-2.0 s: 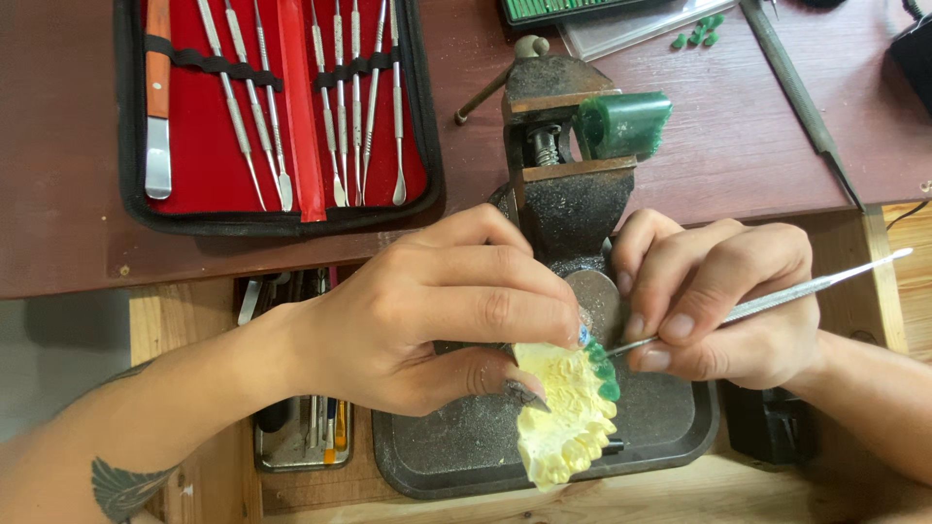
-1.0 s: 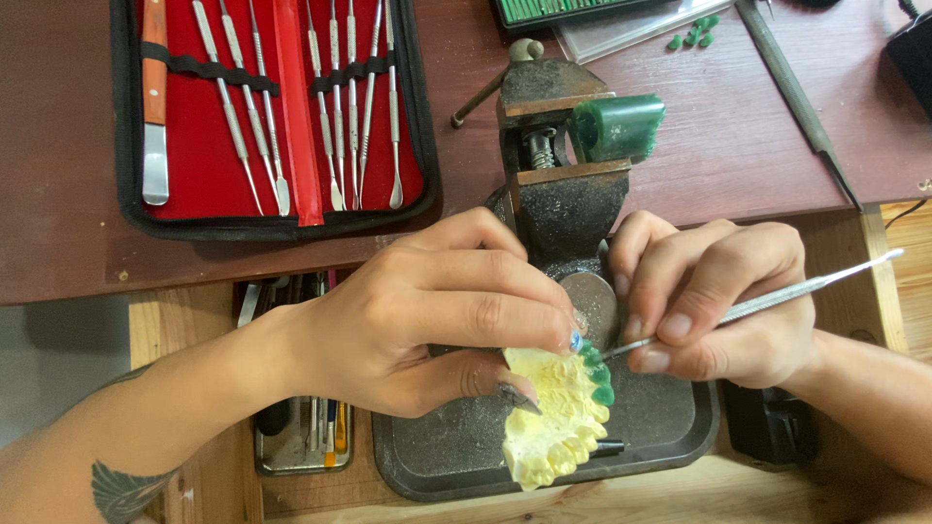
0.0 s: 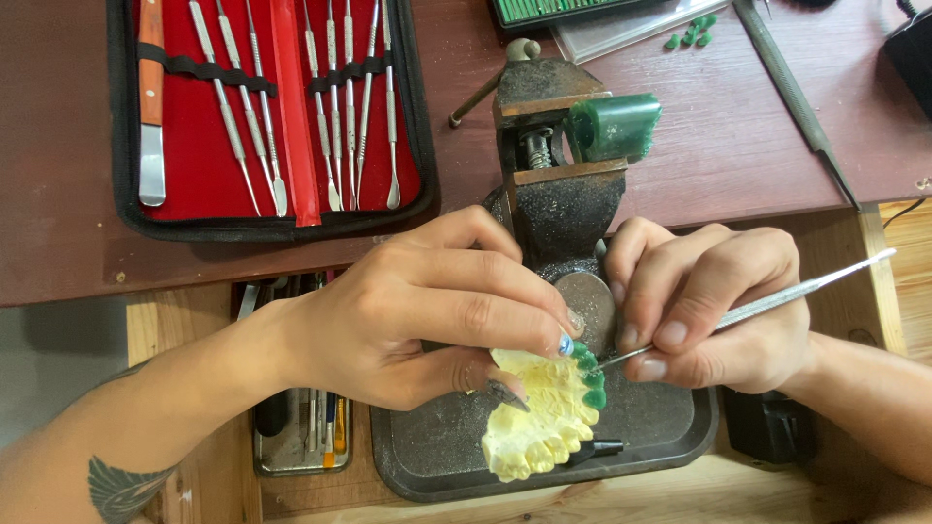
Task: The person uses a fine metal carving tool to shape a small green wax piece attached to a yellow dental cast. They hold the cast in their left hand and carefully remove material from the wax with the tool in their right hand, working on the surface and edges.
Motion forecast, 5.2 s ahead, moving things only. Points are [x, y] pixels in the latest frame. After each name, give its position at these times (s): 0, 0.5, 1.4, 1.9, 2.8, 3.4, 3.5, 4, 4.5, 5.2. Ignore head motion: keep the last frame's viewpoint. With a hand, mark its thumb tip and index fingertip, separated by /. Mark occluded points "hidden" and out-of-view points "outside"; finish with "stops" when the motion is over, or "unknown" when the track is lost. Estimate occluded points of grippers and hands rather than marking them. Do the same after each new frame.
fine metal carving tool: [744, 310] [747, 307] [752, 312] [764, 314] [753, 309] stops
left hand: [497, 376]/[560, 346] [497, 378]/[560, 348] [497, 379]/[560, 348] [516, 386]/[570, 349] [519, 383]/[568, 343] [518, 380]/[568, 339] [517, 382]/[567, 341] [517, 381]/[566, 341] [509, 375]/[563, 343] [511, 374]/[568, 336]

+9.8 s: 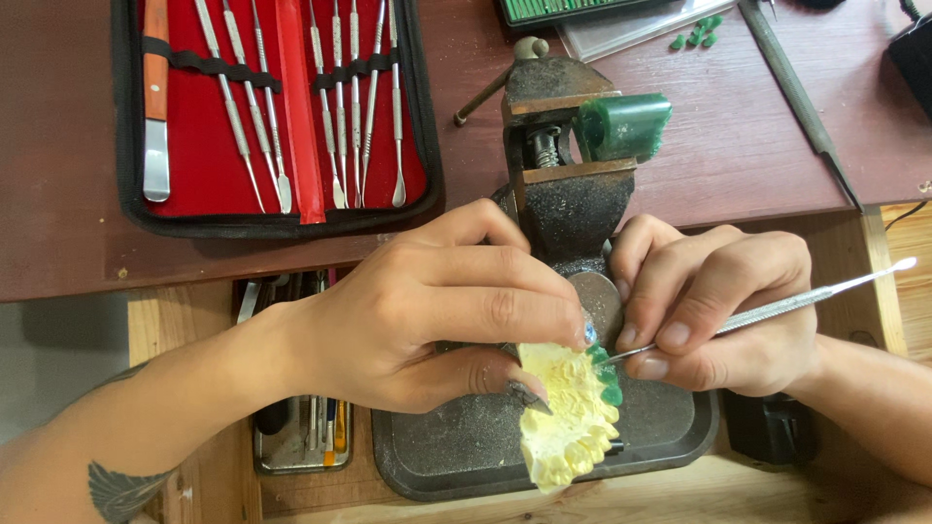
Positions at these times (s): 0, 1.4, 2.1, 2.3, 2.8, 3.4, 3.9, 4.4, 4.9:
yellow dental cast with green wax: [568, 412] [569, 413] [560, 412] [558, 413] [551, 404] [549, 377] [552, 376] [550, 382] [544, 384]
left hand: [521, 380]/[580, 333] [526, 384]/[580, 333] [522, 383]/[572, 334] [519, 380]/[575, 336] [508, 364]/[575, 331] [525, 332]/[604, 258] [528, 332]/[604, 278] [531, 342]/[604, 293] [524, 345]/[597, 296]
right hand: [638, 379]/[679, 349] [641, 375]/[682, 344] [644, 372]/[682, 340] [647, 372]/[685, 340] [652, 354]/[690, 326] [651, 370]/[687, 338] [636, 372]/[680, 341] [640, 371]/[682, 339] [645, 369]/[686, 337]

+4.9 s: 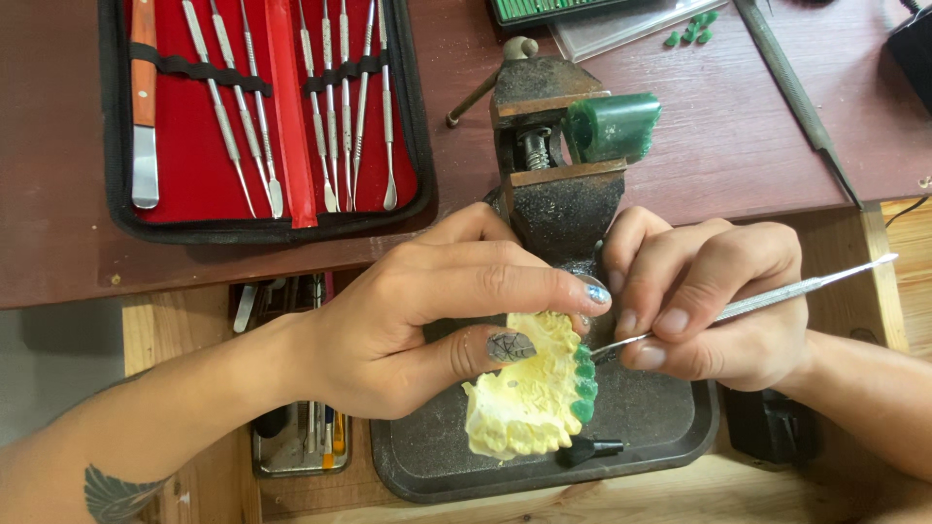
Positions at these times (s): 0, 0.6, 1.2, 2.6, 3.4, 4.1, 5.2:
yellow dental cast with green wax: [532, 387] [531, 389] [522, 382] [522, 374] [527, 374] [530, 375] [521, 368]
fine metal carving tool: [743, 306] [743, 314] [752, 310] [749, 318] [760, 325] [765, 322] [752, 311]
left hand: [510, 348]/[585, 298] [507, 350]/[581, 303] [500, 339]/[584, 295] [505, 324]/[568, 298] [506, 333]/[575, 296] [507, 333]/[581, 290] [510, 320]/[569, 287]
right hand: [636, 370]/[676, 338] [628, 376]/[670, 349] [643, 367]/[689, 335] [626, 368]/[660, 342] [629, 372]/[663, 354] [638, 373]/[670, 355] [638, 369]/[672, 346]

